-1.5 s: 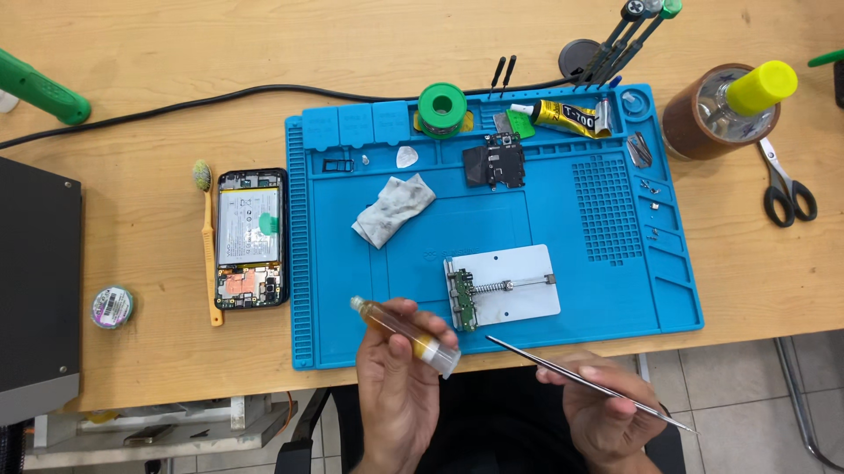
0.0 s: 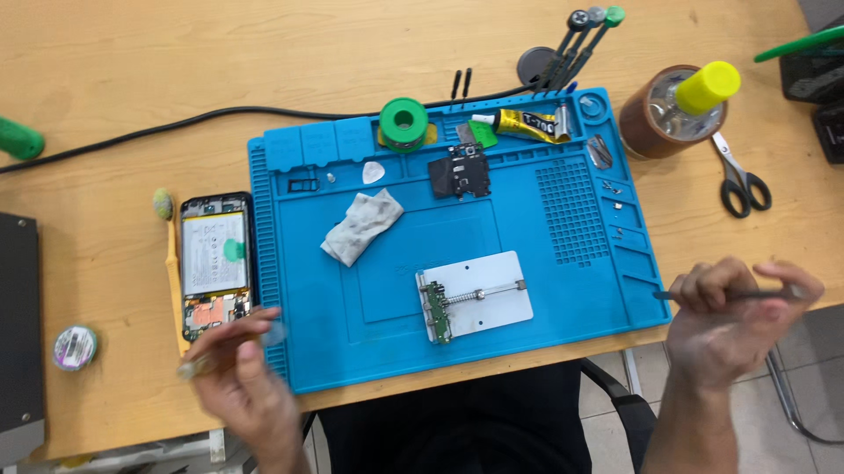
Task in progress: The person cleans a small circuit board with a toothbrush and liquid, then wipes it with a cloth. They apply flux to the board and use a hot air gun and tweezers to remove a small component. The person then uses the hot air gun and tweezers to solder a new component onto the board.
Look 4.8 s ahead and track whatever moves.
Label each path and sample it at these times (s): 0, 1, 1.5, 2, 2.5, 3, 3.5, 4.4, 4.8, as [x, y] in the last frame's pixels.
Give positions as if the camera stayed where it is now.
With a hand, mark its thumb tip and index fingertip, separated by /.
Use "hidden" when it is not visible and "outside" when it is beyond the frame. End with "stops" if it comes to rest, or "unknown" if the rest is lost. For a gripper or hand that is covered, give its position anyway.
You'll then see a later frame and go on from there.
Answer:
amber flux syringe: [231, 352] [144, 371] [144, 370] [149, 368] [152, 366] stops
metal tweezers: [728, 295] [689, 257] [686, 250] [642, 272] [534, 285] [528, 287] [533, 288] [532, 298] [532, 297]
small silver connector component: [617, 205] [617, 205] [613, 198] [547, 259] [443, 298] stops
left hand: [249, 342]/[236, 325] [154, 350]/[141, 352] [157, 349]/[145, 352] [163, 350]/[151, 352] [167, 345]/[155, 348] stops
right hand: [780, 306]/[759, 273] [647, 235]/[651, 220] [645, 231]/[648, 217] [613, 279]/[600, 263] [500, 304]/[485, 288] [496, 306]/[480, 290] [501, 308]/[484, 286] [496, 314]/[483, 298] [495, 312]/[482, 296]

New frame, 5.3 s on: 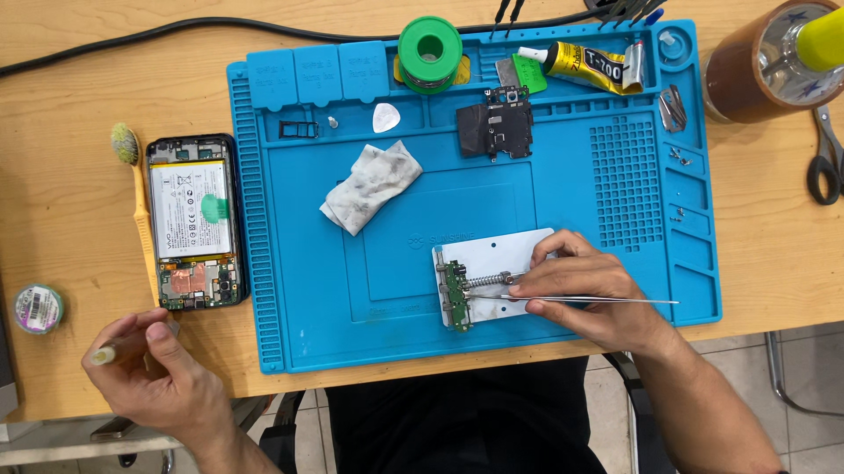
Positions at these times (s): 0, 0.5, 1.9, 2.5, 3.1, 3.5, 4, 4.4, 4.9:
amber flux syringe: [132, 344] [132, 345] [131, 344] [109, 383] [421, 381] [423, 380] [402, 404] [417, 452] [419, 454]
metal tweezers: [574, 299] [575, 299] [575, 300] [579, 287] [558, 341] [568, 333] [621, 399] outside outside
metal PCB holder with green circuit board: [496, 278] [496, 278] [496, 278] [499, 278] [493, 313] [496, 324] [498, 381] [522, 448] [525, 456]
left hand: [148, 321]/[134, 324] [148, 322]/[135, 325] [148, 320]/[136, 323] [123, 356]/[112, 360] [459, 354]/[437, 310] [446, 344]/[438, 317] [448, 383]/[442, 335] [492, 420]/[486, 396] [493, 425]/[491, 403]
right hand: [525, 311]/[512, 291] [525, 312]/[513, 291] [526, 313]/[513, 294] [530, 290]/[523, 258] [517, 327]/[523, 313] [516, 329]/[508, 316] [568, 412]/[547, 380] outside outside

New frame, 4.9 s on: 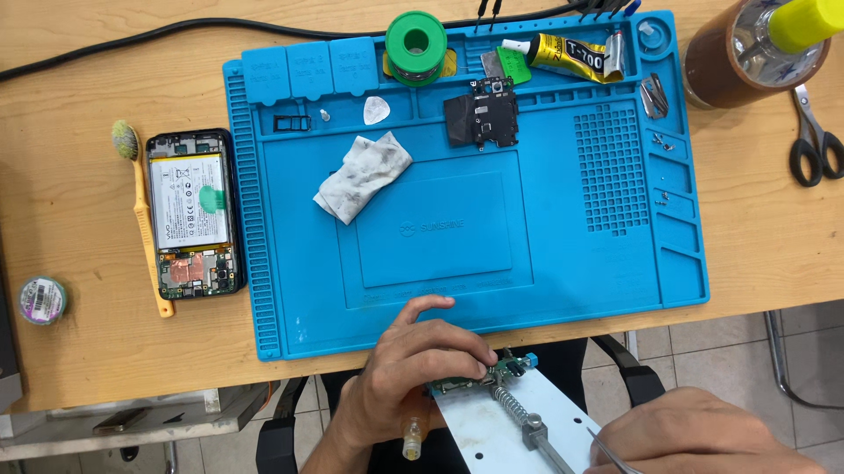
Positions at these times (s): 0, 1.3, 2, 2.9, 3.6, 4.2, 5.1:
amber flux syringe: [414, 424] [429, 355] [350, 350] [396, 357] [349, 362] [325, 313] [377, 319]
metal tweezers: [611, 454] [620, 267] [566, 304] [548, 294] [582, 262] [613, 222] [469, 368]
metal PCB holder with green circuit board: [517, 424] [478, 278] stops
small silver connector component: hidden hidden hidden [441, 293] [465, 260] [468, 223] [468, 223]
left hand: [486, 397]/[483, 374] [435, 313]/[438, 288] [374, 312]/[357, 293] [400, 320]/[424, 292] [379, 314]/[381, 292] [350, 294]/[346, 286] [385, 325]/[394, 304]
right hand: outside [589, 273]/[603, 247] [533, 302]/[514, 287] [517, 292]/[496, 282] [554, 256]/[531, 249] [581, 230]/[570, 200] [480, 392]/[482, 391]

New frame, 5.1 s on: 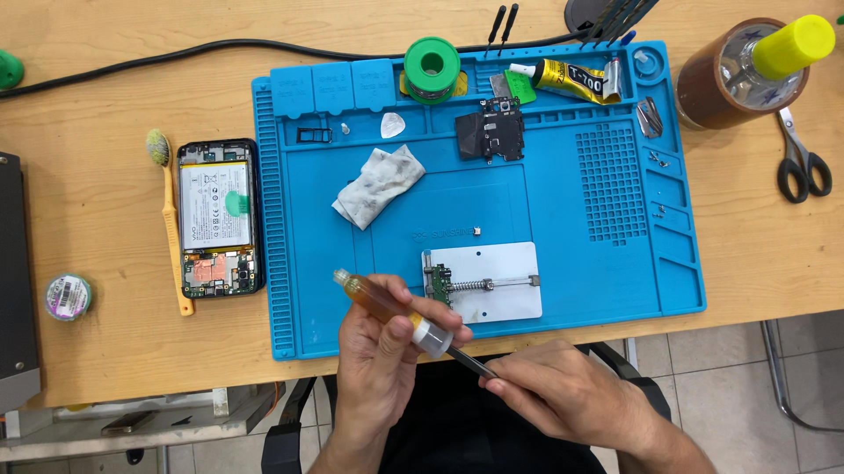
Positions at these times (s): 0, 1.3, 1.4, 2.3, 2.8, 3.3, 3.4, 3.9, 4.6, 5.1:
amber flux syringe: [393, 313] [394, 317] [430, 322] [458, 334] [457, 332] [335, 297] stops
metal tweezers: [477, 366] [512, 353] [635, 354] [649, 408] [648, 401] [538, 356] [534, 351] stops
left hand: [402, 318]/[409, 301] [435, 305]/[435, 288] [433, 308]/[447, 290] [451, 310]/[458, 297] [452, 312]/[455, 294] [356, 285]/[349, 273] stops
right hand: [488, 388]/[490, 388] [522, 364]/[513, 357] [596, 363]/[573, 349] [597, 401]/[625, 392] [605, 391]/[622, 387] [508, 340]/[508, 332] [502, 334]/[503, 326] stops

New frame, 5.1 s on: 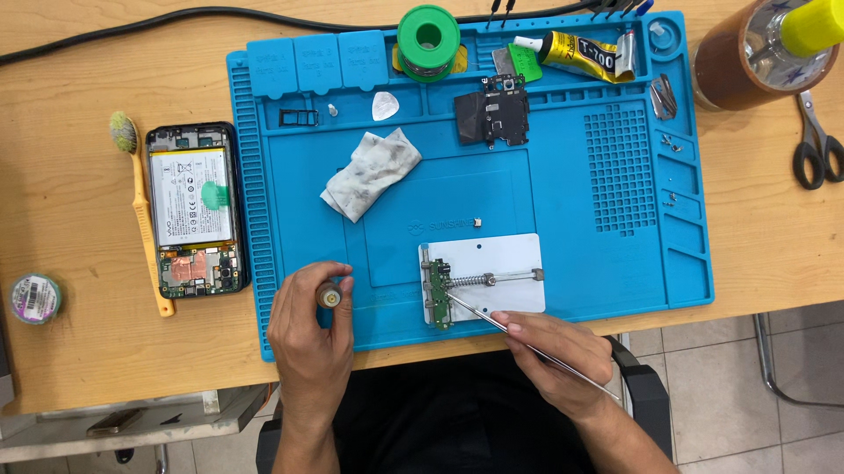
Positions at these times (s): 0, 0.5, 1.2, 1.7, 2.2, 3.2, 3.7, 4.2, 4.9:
metal tweezers: [534, 346] [539, 351] [552, 352] [526, 350] stops
right hand: [505, 334]/[505, 325] [512, 339]/[512, 331] [532, 353]/[529, 337] [509, 345]/[507, 335] stops

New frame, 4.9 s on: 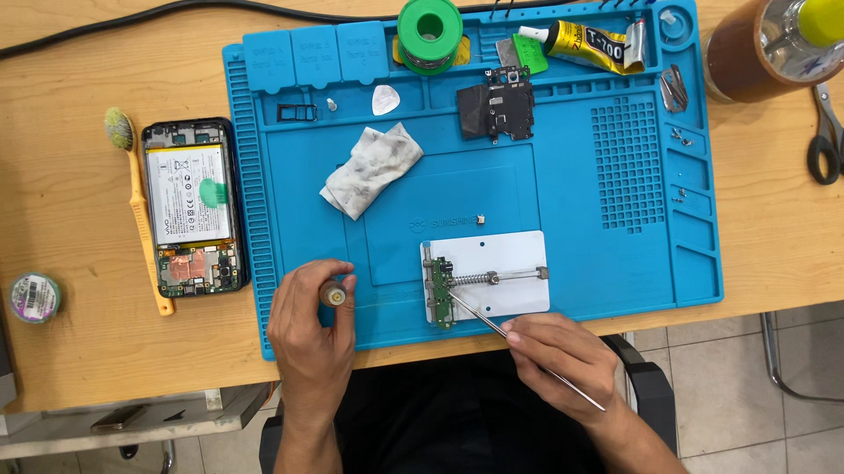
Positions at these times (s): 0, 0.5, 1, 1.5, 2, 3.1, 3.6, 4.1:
amber flux syringe: [334, 294] [334, 293] [334, 292] [334, 294] [61, 326] [54, 313] stops
metal tweezers: [527, 350] [525, 347] [530, 353] [536, 356] [518, 276] [603, 205] [598, 216] [605, 206]
left hand: [351, 278]/[348, 273] [350, 279]/[348, 273] [351, 277]/[348, 271] [352, 278]/[349, 273] [93, 300]/[45, 303] unknown
right hand: [510, 346]/[508, 337] [508, 339]/[507, 330] [512, 348]/[509, 338] [519, 348]/[515, 339] [484, 287]/[486, 273] [577, 215]/[563, 196] [585, 207]/[561, 203] [595, 208]/[582, 185]

